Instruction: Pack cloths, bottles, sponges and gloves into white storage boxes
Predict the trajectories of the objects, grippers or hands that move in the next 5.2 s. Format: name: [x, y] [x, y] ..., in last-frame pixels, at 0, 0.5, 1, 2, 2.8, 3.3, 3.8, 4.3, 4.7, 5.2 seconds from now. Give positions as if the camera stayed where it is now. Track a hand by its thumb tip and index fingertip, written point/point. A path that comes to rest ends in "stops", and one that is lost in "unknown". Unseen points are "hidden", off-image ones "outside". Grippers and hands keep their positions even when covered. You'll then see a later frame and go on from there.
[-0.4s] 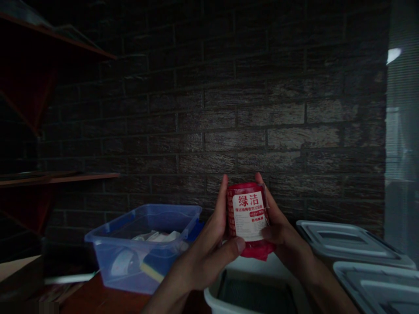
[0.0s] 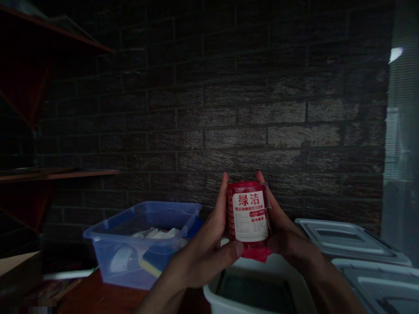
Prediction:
red roll of garbage bags: [248, 217] [247, 217] [243, 216] [234, 208] [235, 207] [224, 215] [231, 213] [228, 218] [234, 208] [234, 209]
left hand: [250, 243]/[230, 178] [251, 244]/[228, 178] [247, 215]/[233, 182] [225, 193]/[227, 184] [214, 190]/[213, 178] [224, 192]/[213, 178] [240, 204]/[221, 179] [231, 203]/[222, 179] [235, 199]/[224, 180] [228, 193]/[221, 179]
right hand: [269, 247]/[259, 180] [248, 258]/[259, 180] [241, 239]/[256, 179] [233, 233]/[235, 187] [230, 225]/[235, 199] [225, 246]/[224, 209] [225, 243]/[229, 205] [224, 253]/[220, 207] [226, 235]/[232, 205] [228, 224]/[229, 205]

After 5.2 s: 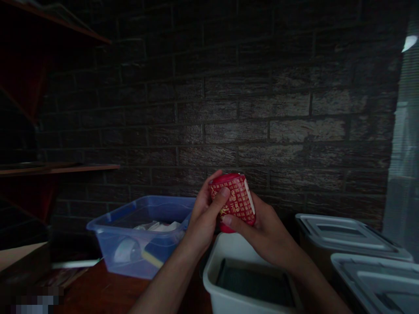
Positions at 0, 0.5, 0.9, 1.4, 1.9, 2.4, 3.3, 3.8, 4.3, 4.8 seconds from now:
red roll of garbage bags: [233, 202] [235, 200] [235, 197] [232, 202] [233, 199] [234, 198] [243, 207] [243, 210] [238, 194] [234, 191]
left hand: [227, 186]/[221, 173] [232, 193]/[220, 170] [244, 200]/[221, 172] [228, 197]/[219, 173] [234, 199]/[227, 179] [235, 211]/[227, 176] [255, 227]/[246, 189] [254, 231]/[247, 190] [238, 197]/[227, 171] [214, 178]/[227, 178]
right hand: [227, 218]/[229, 199] [230, 220]/[234, 198] [232, 215]/[241, 202] [226, 221]/[231, 205] [228, 219]/[235, 201] [229, 219]/[237, 200] [239, 215]/[240, 183] [240, 216]/[241, 182] [241, 212]/[247, 180] [239, 208]/[246, 173]

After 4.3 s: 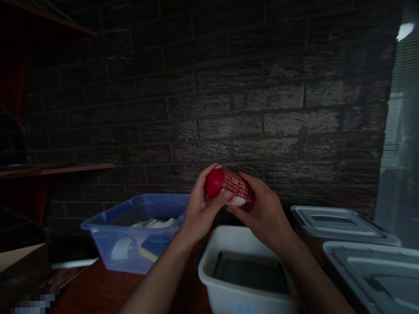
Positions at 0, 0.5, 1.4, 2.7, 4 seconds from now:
red roll of garbage bags: [230, 188] [226, 186] [228, 193] [220, 228] [247, 279]
left hand: [229, 192]/[218, 166] [206, 174]/[220, 173] [212, 180]/[222, 179] [236, 219]/[230, 183] unknown
right hand: [233, 206]/[239, 174] [230, 202]/[237, 167] [241, 191]/[235, 177] [229, 246]/[221, 197] [256, 303]/[255, 268]

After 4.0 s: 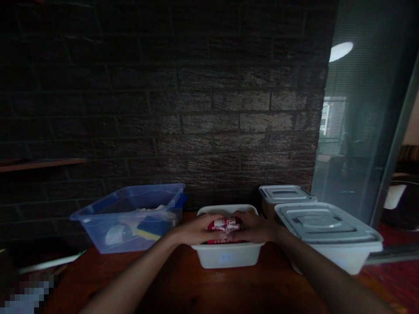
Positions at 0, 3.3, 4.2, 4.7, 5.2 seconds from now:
right hand: [230, 241]/[231, 226] [243, 217]/[242, 214] [228, 198]/[229, 200] [186, 187]/[189, 190] [158, 200]/[160, 202]

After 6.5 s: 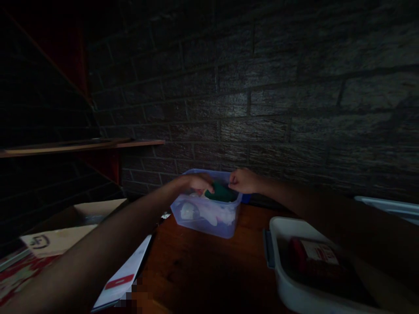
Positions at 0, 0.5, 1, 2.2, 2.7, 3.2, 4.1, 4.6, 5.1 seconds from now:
yellow and green sponge: [219, 192] [291, 133] [378, 170] [361, 171] [379, 170] [393, 175] [401, 173] [406, 176] [396, 172]
left hand: [217, 191]/[215, 190] [266, 145]/[265, 130] [345, 185]/[321, 151] [303, 154]/[315, 153] [309, 154]/[314, 153] [338, 158]/[325, 149] [334, 157]/[317, 145] [342, 165]/[329, 151] [348, 171]/[336, 153]
right hand: [228, 186]/[232, 185] [314, 118]/[285, 142] [388, 156]/[363, 160] [383, 158]/[346, 160] [400, 159]/[360, 159] [410, 162]/[364, 156] outside/[387, 146] outside/[392, 148] outside/[374, 150]

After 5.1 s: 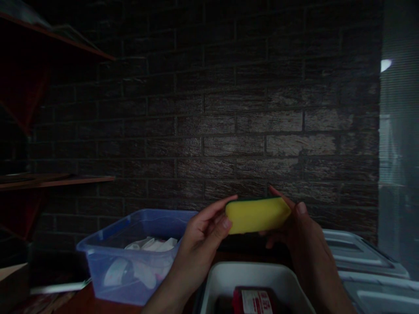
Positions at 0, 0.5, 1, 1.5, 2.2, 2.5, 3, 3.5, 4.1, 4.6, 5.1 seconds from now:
yellow and green sponge: [257, 215] [259, 217] [258, 216] [246, 218] [255, 232] [249, 215] [250, 236] [244, 232] [244, 217] [252, 228] [253, 219]
left hand: [233, 216]/[235, 198] [231, 216]/[238, 205] [240, 228]/[236, 198] [240, 231]/[237, 207] [246, 243]/[250, 230] [230, 222]/[222, 197] [250, 241]/[250, 216] [244, 233]/[239, 207] [231, 227]/[219, 191] [247, 257]/[232, 197] [230, 227]/[224, 198]
right hand: [293, 203]/[271, 192] [285, 212]/[271, 199] [289, 213]/[269, 200] [259, 235]/[253, 202] [261, 237]/[252, 210] [257, 228]/[260, 212] [253, 250]/[246, 224] [251, 252]/[243, 229] [270, 235]/[258, 200] [251, 249]/[260, 200] [262, 233]/[271, 192]

